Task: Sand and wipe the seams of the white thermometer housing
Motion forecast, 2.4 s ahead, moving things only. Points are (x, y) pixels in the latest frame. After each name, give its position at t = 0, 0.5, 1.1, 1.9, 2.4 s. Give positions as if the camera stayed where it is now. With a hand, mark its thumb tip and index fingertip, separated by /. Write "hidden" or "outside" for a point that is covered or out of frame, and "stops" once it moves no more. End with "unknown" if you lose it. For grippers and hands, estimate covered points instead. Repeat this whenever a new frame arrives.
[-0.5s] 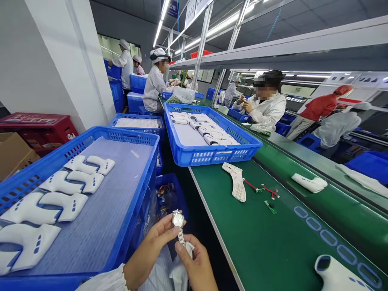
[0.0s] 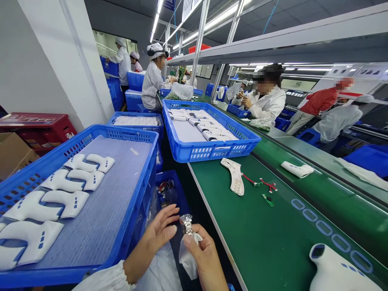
silver metal wristwatch: (187, 224) (182, 223) (171, 225) (174, 251) (183, 246)
white wiping cloth: (188, 255) (183, 259) (194, 236) (187, 211) (189, 219)
left hand: (174, 222)/(176, 207) (188, 229)/(186, 213) (174, 226)/(181, 213) (173, 269)/(187, 238) (186, 264)/(195, 235)
right hand: (185, 234)/(183, 234) (180, 237)/(177, 224) (202, 228)/(197, 215) (202, 207)/(195, 198) (195, 212)/(192, 195)

